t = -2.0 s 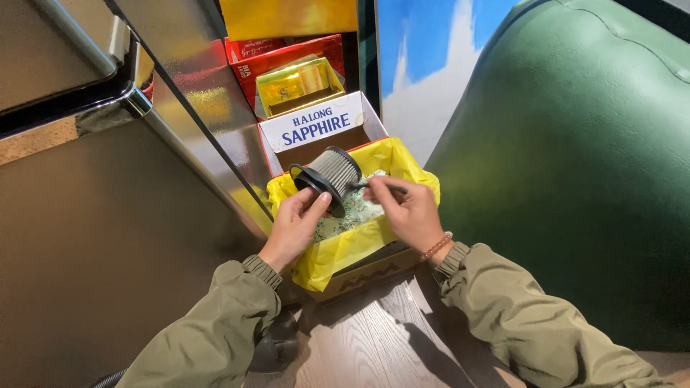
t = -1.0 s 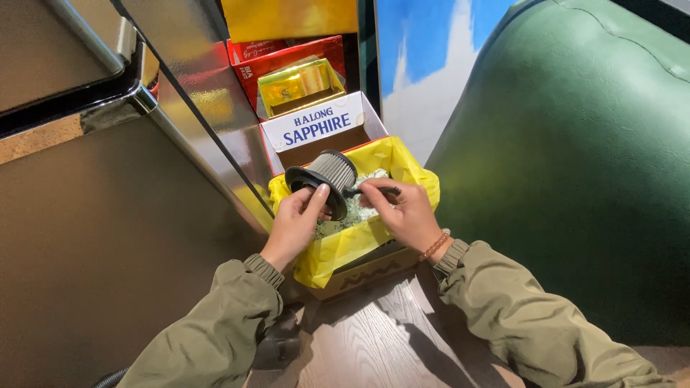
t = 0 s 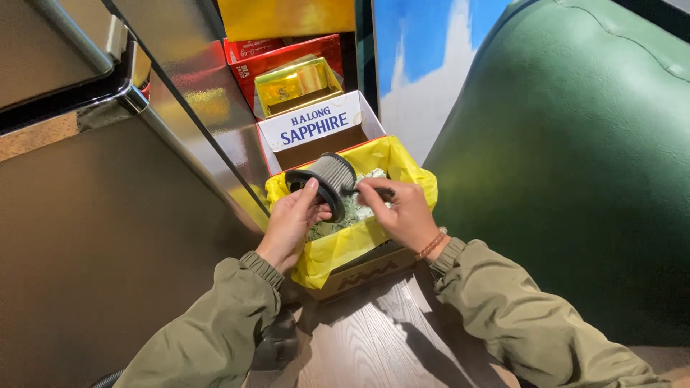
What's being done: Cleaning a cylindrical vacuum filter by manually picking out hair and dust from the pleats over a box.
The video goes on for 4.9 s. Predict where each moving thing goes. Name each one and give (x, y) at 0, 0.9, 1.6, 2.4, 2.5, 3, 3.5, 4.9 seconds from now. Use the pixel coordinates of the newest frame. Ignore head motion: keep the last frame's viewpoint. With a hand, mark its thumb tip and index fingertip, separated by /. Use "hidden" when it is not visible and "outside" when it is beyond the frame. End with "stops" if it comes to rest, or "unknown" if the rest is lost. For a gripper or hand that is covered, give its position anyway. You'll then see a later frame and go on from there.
small black cleaning brush: (369, 191) (381, 179) (378, 181) (369, 191) (376, 181) (381, 181) (367, 193) (370, 191)
left hand: (314, 181)/(331, 190) (316, 179)/(334, 190) (329, 186)/(339, 185) (336, 191)/(334, 182) (333, 189)/(334, 185) (318, 181)/(333, 191) stops
right hand: (362, 188)/(353, 189) (376, 176)/(368, 174) (373, 178)/(367, 178) (362, 186)/(353, 187) (369, 180)/(364, 178) (377, 177)/(369, 176) (359, 190)/(350, 188) (363, 186)/(353, 188)

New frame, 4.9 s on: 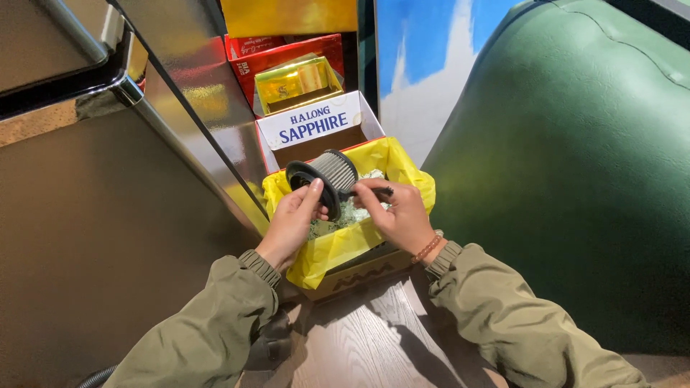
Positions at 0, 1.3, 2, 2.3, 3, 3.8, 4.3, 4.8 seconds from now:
cylindrical pleated vacuum filter: (326, 180) (321, 180) (324, 179) (326, 178) (326, 180) (322, 179) (327, 181) (312, 176)
small black cleaning brush: (367, 192) (373, 185) (373, 183) (374, 181) (376, 178) (379, 177) (373, 179) (379, 176)
left hand: (319, 182)/(335, 193) (318, 182)/(325, 186) (327, 188)/(329, 182) (331, 189)/(329, 179) (339, 196)/(332, 183) (338, 199)/(330, 184) (344, 211)/(336, 190) (315, 176)/(321, 186)
right hand: (360, 187)/(350, 189) (364, 183)/(361, 181) (367, 179)/(363, 180) (370, 177)/(365, 177) (372, 173)/(364, 175) (377, 170)/(369, 174) (367, 174)/(359, 180) (374, 174)/(367, 174)

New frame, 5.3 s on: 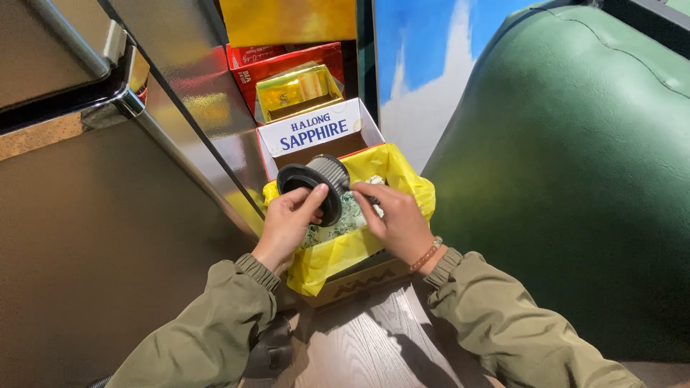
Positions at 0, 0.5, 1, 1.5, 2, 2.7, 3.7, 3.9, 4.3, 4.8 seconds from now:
small black cleaning brush: (363, 194) (371, 186) (365, 200) (369, 191) (369, 205) (353, 206) (355, 205) (373, 198) (361, 203) (368, 196)
left hand: (323, 188)/(323, 189) (327, 190)/(324, 189) (337, 192)/(331, 187) (339, 199)/(335, 191) (342, 194)/(336, 182) (322, 183)/(335, 193) (335, 191)/(332, 180) (334, 193)/(330, 183) (338, 193)/(331, 179) (338, 198)/(330, 182)
right hand: (356, 194)/(349, 187) (367, 189)/(361, 181) (354, 202)/(347, 195) (366, 194)/(360, 185) (358, 202)/(349, 195) (355, 212)/(342, 203) (354, 213)/(344, 204) (369, 201)/(359, 194) (358, 210)/(347, 201) (367, 200)/(358, 191)

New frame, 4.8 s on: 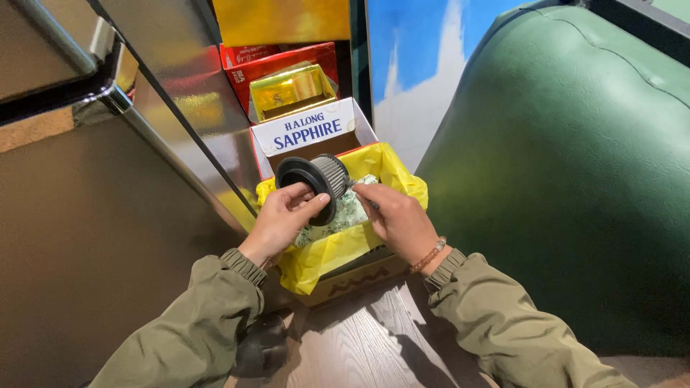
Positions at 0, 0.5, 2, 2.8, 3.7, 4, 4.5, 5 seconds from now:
small black cleaning brush: (362, 195) (354, 204) (366, 196) (369, 200) (369, 191) (367, 197) (380, 189) (365, 201)
left hand: (333, 197)/(325, 181) (335, 196)/(328, 186) (330, 186)/(332, 184) (339, 199)/(335, 190) (326, 188)/(330, 207) (326, 189)/(334, 199) (332, 194)/(328, 182) (318, 180)/(328, 195)
right hand: (362, 199)/(353, 190) (348, 209)/(338, 200) (356, 200)/(354, 191) (358, 197)/(353, 194) (363, 190)/(354, 190) (360, 191)/(351, 193) (375, 186)/(367, 186) (357, 196)/(346, 198)

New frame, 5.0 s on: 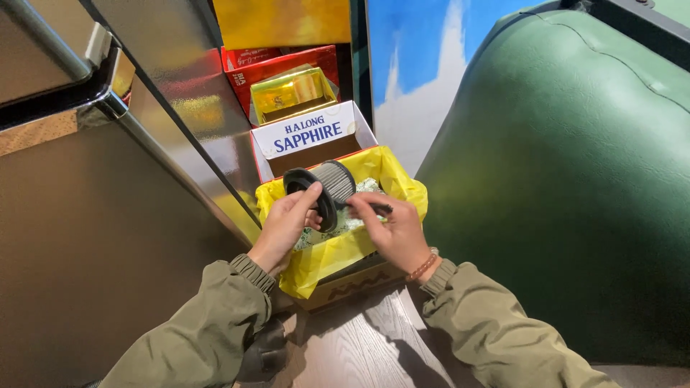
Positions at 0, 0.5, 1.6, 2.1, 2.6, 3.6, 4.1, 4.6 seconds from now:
small black cleaning brush: (364, 206) (369, 198) (369, 198) (361, 208) (374, 198) (376, 196) (382, 188) (377, 196)
left hand: (318, 185)/(328, 199) (317, 190)/(320, 207) (338, 198)/(330, 196) (325, 191)/(327, 200) (342, 202)/(332, 192) (354, 214)/(341, 201) (353, 224)/(337, 211) (352, 227)/(337, 213)
right hand: (356, 201)/(346, 203) (364, 195)/(359, 196) (361, 197)/(354, 200) (352, 204)/(344, 206) (366, 194)/(358, 194) (372, 190)/(363, 193) (377, 184)/(369, 186) (371, 191)/(361, 194)

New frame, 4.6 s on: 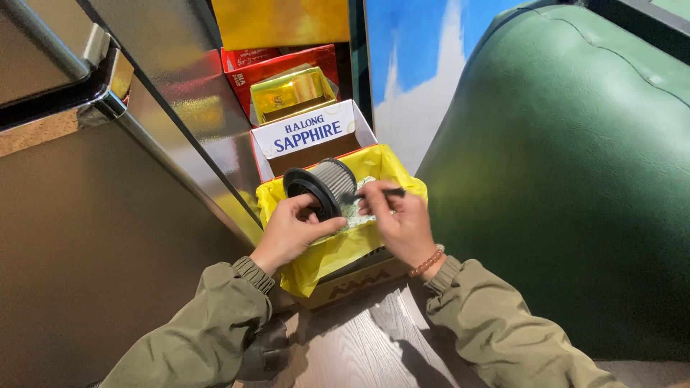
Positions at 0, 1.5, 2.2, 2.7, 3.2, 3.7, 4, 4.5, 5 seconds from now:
small black cleaning brush: (375, 194) (374, 190) (365, 190) (370, 191) (372, 186) (374, 186) (378, 182) (385, 178) (387, 174)
left hand: (350, 226)/(336, 211) (337, 232)/(324, 217) (328, 195)/(321, 197) (342, 200)/(331, 193) (345, 217)/(333, 210) (346, 228)/(332, 219) (343, 231)/(328, 216) (340, 233)/(325, 215) (318, 176)/(323, 197)
right hand: (369, 189)/(359, 192) (368, 185)/(363, 186) (358, 194)/(350, 188) (363, 192)/(355, 188) (367, 187)/(359, 183) (363, 190)/(353, 190) (369, 186)/(359, 187) (380, 181)/(371, 178) (381, 176)/(372, 173)

